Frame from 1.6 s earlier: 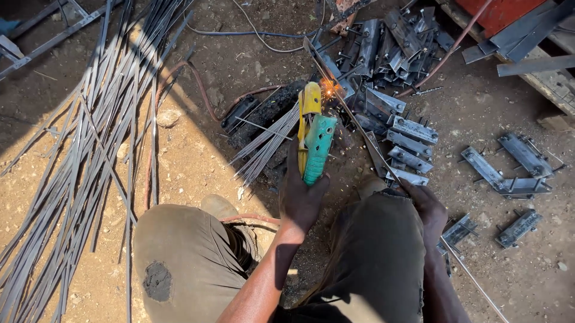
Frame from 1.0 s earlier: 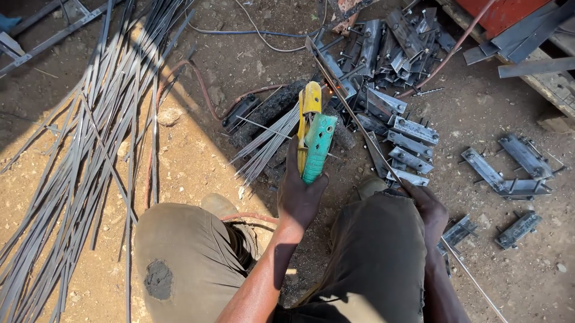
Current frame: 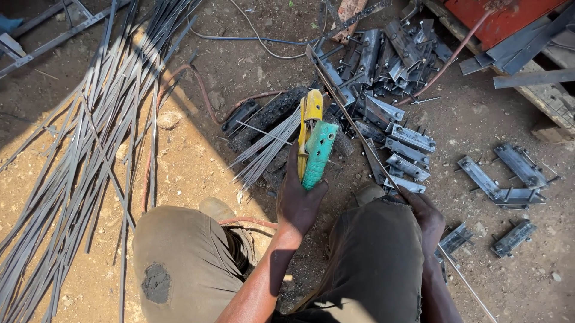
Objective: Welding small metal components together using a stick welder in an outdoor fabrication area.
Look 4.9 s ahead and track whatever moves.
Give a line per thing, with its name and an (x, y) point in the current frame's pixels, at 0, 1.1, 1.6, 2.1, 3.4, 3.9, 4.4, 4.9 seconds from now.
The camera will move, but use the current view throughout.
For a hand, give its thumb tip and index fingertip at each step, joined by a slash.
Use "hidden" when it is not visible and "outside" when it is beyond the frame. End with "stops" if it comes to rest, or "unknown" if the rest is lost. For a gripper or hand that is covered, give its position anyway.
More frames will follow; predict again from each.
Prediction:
yellow and green electrode holder: (316, 141) (319, 138) (316, 134) (321, 137) (319, 138) (316, 138) (306, 152) (313, 157)
left hand: (325, 183)/(293, 140) (329, 183)/(297, 137) (327, 179)/(294, 135) (329, 181)/(300, 138) (327, 181)/(297, 138) (327, 180)/(297, 134) (321, 188)/(290, 149) (313, 187)/(298, 154)

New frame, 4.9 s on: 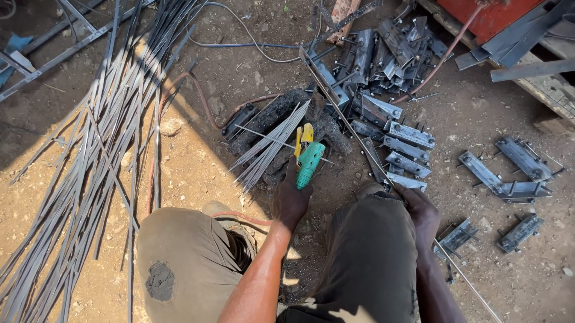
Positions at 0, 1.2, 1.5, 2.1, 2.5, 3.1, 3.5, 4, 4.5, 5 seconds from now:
yellow and green electrode holder: (308, 157) (290, 133) (309, 141) (312, 138) (312, 139) (309, 137) (312, 140) (314, 140) (315, 140) (312, 137)
left hand: (310, 186)/(294, 155) (302, 177)/(269, 136) (314, 184)/(284, 142) (320, 183)/(287, 140) (316, 182)/(287, 142) (321, 175)/(285, 138) (320, 185)/(288, 142) (322, 186)/(289, 141) (324, 186)/(291, 142) (319, 178)/(290, 138)

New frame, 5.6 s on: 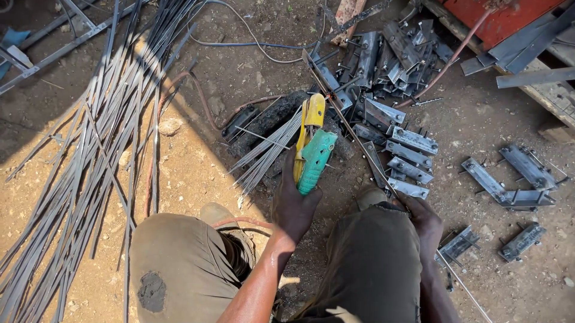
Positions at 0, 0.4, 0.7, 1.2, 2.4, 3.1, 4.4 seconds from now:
right hand: (392, 206)/(400, 190) (392, 207)/(398, 191) (392, 201)/(396, 191) (383, 205)/(383, 190) (392, 206)/(396, 194) stops

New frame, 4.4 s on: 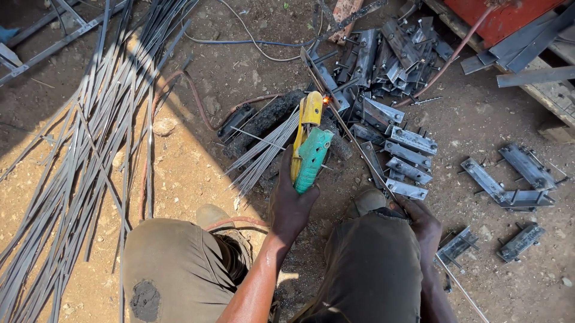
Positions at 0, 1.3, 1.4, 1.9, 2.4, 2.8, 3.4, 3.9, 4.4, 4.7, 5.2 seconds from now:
yellow and green electrode holder: (310, 143) (302, 146) (306, 141) (294, 133) (301, 136) (295, 134) (293, 134) (265, 134) (228, 169) (223, 194) (214, 219)
long flat steel bar: (385, 186) (381, 184) (380, 181) (380, 186) (375, 184) (373, 182) (367, 187) (387, 179) (396, 179) (428, 192) (433, 206)
steel angle bracket with bolts: (327, 81) (327, 81) (327, 81) (316, 84) (317, 81) (318, 80) (320, 79) (307, 26) (332, 19) (330, 41) (342, 69)
left hand: (317, 188)/(286, 145) (309, 185)/(292, 143) (311, 185)/(284, 141) (301, 178)/(269, 133) (304, 183)/(278, 136) (299, 182)/(274, 135) (302, 177)/(272, 132) (282, 175)/(247, 130) (242, 212)/(209, 168) (238, 243)/(204, 194) (231, 274)/(196, 215)
right hand: (390, 208)/(395, 193) (391, 213)/(390, 197) (394, 215)/(390, 197) (390, 215)/(390, 198) (381, 213)/(385, 196) (379, 205)/(381, 192) (364, 204)/(356, 206) (397, 193)/(394, 190) (409, 220)/(403, 213) (453, 240)/(445, 232) (462, 269)/(455, 269)

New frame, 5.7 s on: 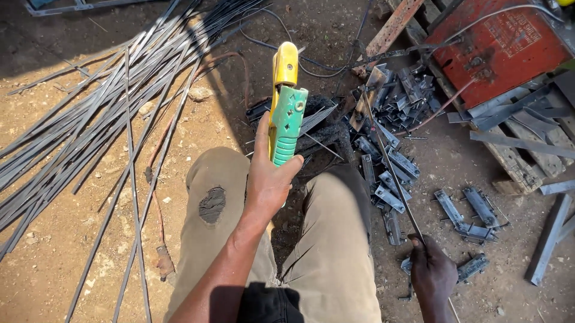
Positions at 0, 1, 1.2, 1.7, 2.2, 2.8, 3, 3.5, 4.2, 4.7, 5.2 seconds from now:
yellow and green electrode holder: (287, 108) (296, 107) (297, 109) (306, 102) (320, 106) (331, 120) (331, 122) (332, 121) (338, 127) (338, 124) (330, 102)
long flat steel bar: (405, 203) (385, 174) (383, 177) (376, 188) (376, 192) (369, 180) (373, 180) (394, 175) (365, 184) (374, 176) (375, 178)
steel angle bracket with bolts: (368, 99) (355, 94) (356, 93) (353, 95) (357, 95) (355, 88) (354, 91) (354, 91) (351, 91) stops
left hand: (296, 158)/(267, 115) (302, 151)/(277, 113) (302, 152)/(279, 114) (306, 139)/(281, 103) (308, 128)/(304, 90) (318, 142)/(315, 108) (319, 142)/(316, 108) (314, 143)/(315, 110) (324, 151)/(321, 118) (324, 149)/(321, 117) (317, 133)/(313, 99)
right hand: (416, 241)/(411, 251) (392, 213)/(385, 214) (386, 209)/(378, 211) (374, 211)/(363, 213) (375, 212)/(363, 215) (374, 189)/(359, 196) (377, 189)/(362, 200) (399, 184)/(388, 198) (368, 191)/(360, 207) (382, 186)/(372, 202) (381, 189)/(372, 205)

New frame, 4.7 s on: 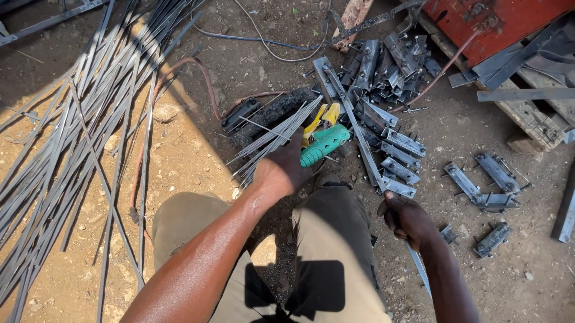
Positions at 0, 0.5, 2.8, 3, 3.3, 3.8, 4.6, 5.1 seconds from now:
yellow and green electrode holder: (323, 137) (308, 115) (316, 142) (314, 149) (302, 125) (333, 135) (335, 133) (338, 122)
long flat steel bar: (377, 181) (379, 181) hidden (361, 177) (368, 179) (359, 179) stops
left hand: (312, 171)/(302, 130) (300, 158)/(287, 114) (320, 171)/(296, 142) (321, 173)/(298, 145) (307, 172)/(280, 127) (327, 178)/(315, 130) (328, 171)/(315, 124) (330, 167)/(320, 116)

